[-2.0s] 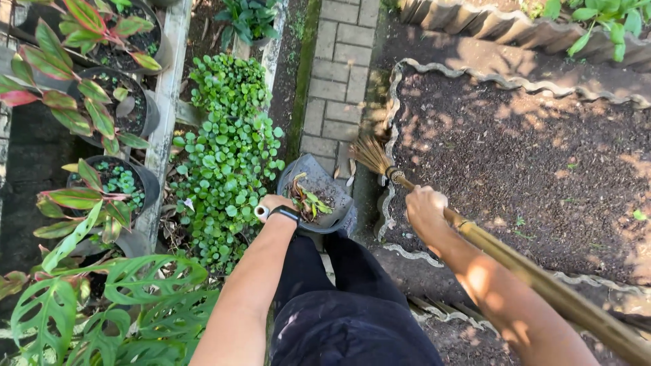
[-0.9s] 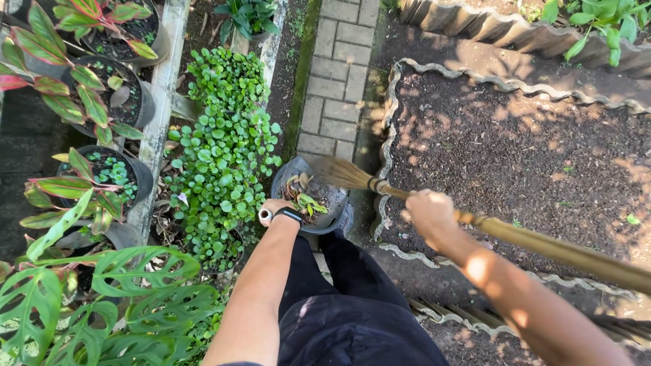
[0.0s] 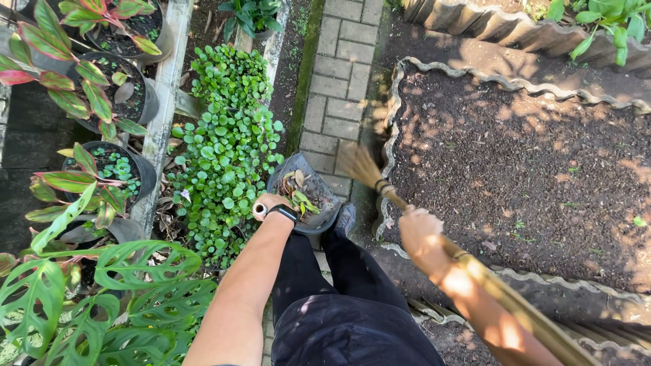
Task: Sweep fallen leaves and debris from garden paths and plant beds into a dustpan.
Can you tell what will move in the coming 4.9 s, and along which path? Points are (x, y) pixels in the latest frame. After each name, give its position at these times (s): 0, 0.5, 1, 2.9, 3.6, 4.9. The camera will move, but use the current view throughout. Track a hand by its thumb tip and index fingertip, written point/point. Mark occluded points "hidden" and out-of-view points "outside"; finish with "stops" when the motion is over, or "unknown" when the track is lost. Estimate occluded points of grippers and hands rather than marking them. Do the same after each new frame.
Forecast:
stick broom with bamboo handle: (401, 203) (396, 200) (397, 199) outside outside outside
gray long-handled dustpan: (304, 195) (306, 197) (306, 198) hidden outside outside
pile of dry leaves and debris: (299, 194) (299, 198) (300, 199) hidden outside outside
left hand: (293, 209)/(273, 217) (275, 222)/(272, 221) (275, 226)/(271, 222) unknown
right hand: (413, 219)/(418, 207) (407, 217)/(410, 202) (413, 213)/(417, 209) outside outside outside

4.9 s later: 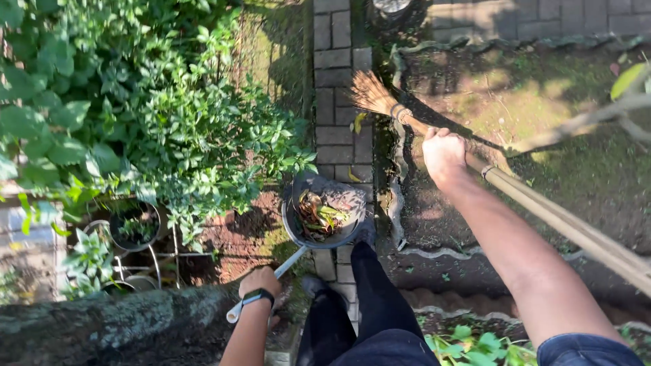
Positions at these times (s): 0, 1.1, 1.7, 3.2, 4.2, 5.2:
stick broom with bamboo handle: (419, 126) (426, 185) (423, 164) (424, 58) outside outside
gray long-handled dustpan: (324, 211) (318, 213) (316, 216) (314, 6) outside outside
pile of dry leaves and debris: (320, 216) (313, 216) (312, 220) (317, 11) outside outside
small yellow leaf: (359, 122) (359, 122) (312, 197) hidden hidden hidden
small curved yellow leaf: (354, 176) (344, 202) (344, 203) hidden hidden hidden
left hand: (271, 280)/(267, 278) (288, 249)/(285, 251) (291, 256)/(288, 256) (300, 110)/(297, 113) outside outside
right hand: (440, 146)/(438, 130) (463, 195)/(462, 185) (454, 165)/(459, 164) (450, 93)/(455, 78) outside outside

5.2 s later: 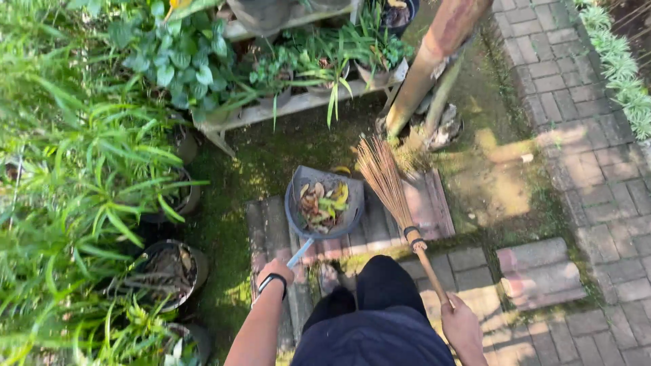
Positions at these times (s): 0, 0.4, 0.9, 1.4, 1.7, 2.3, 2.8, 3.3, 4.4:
stick broom with bamboo handle: (427, 266) (419, 196) (408, 160) (395, 169) (392, 165) (384, 164) (373, 177) (392, 162) (363, 157)
gray long-handled dustpan: (323, 203) (313, 177) (304, 143) (303, 133) (301, 134) (299, 127) (296, 119) (291, 119) (286, 125)
pile of dry leaves and debris: (322, 205) (312, 180) (302, 146) (301, 132) (299, 134) (296, 128) (293, 119) (291, 119) (283, 126)
narrow curved yellow leaf: (341, 170) (341, 170) (341, 170) (341, 170) (329, 134) hidden hidden (320, 112) (294, 101)
oval yellow-green leaf: (363, 172) (363, 172) hidden hidden hidden (326, 128) (327, 134) (338, 125) (294, 116)
left hand: (286, 273)/(282, 272) (270, 231)/(264, 231) (263, 170)/(261, 173) (264, 146)/(260, 146) (254, 137)/(251, 138) (256, 115)/(254, 117) (263, 114)/(260, 115) (253, 117)/(251, 119) (246, 132)/(246, 135)
right hand: (445, 305)/(449, 295) (436, 220)/(440, 213) (424, 173)/(426, 180) (406, 185)/(409, 192) (411, 176)/(414, 185) (402, 176)/(405, 185) (386, 187)/(391, 192) (401, 179)/(407, 182) (376, 165)/(382, 176)

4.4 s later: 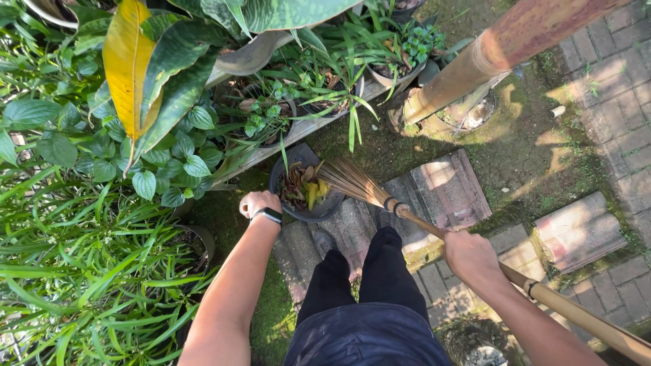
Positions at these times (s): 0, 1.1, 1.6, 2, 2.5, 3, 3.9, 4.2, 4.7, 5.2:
stick broom with bamboo handle: (422, 224) (467, 308) (573, 354) outside outside outside outside outside outside outside
gray long-handled dustpan: (306, 184) hidden hidden hidden outside (633, 161) (613, 150) (639, 145) (646, 147) (646, 145)
pile of dry leaves and debris: (303, 187) hidden hidden hidden outside (626, 162) (609, 148) (636, 143) (642, 147) (642, 147)
right hand: (446, 238)/(452, 247) (481, 361)/(485, 346) outside outside outside outside outside outside outside outside

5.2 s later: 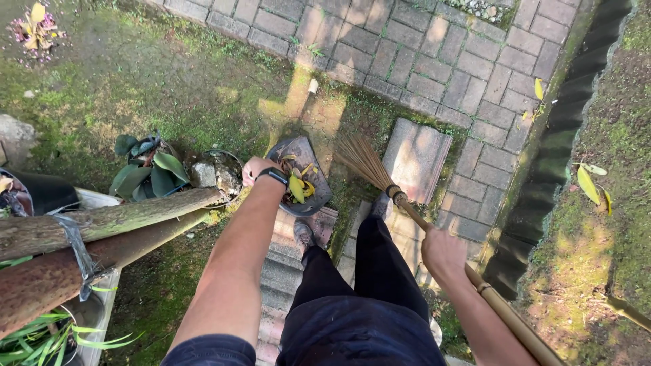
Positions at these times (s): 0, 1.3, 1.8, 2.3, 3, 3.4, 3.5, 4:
stick broom with bamboo handle: (413, 213) (425, 253) (451, 255) (583, 234) outside outside outside (625, 218)
gray long-handled dustpan: (299, 176) (305, 178) (368, 145) (434, 111) (650, 92) (647, 57) (650, 43) outside
pile of dry leaves and debris: (298, 180) (305, 182) (367, 147) (432, 110) (640, 95) (638, 57) (642, 41) outside
right hand: (432, 231)/(434, 238) (441, 279)/(440, 268) (460, 289)/(460, 280) (582, 273)/(583, 267) outside outside (650, 252)/(635, 261) (620, 222)/(600, 233)

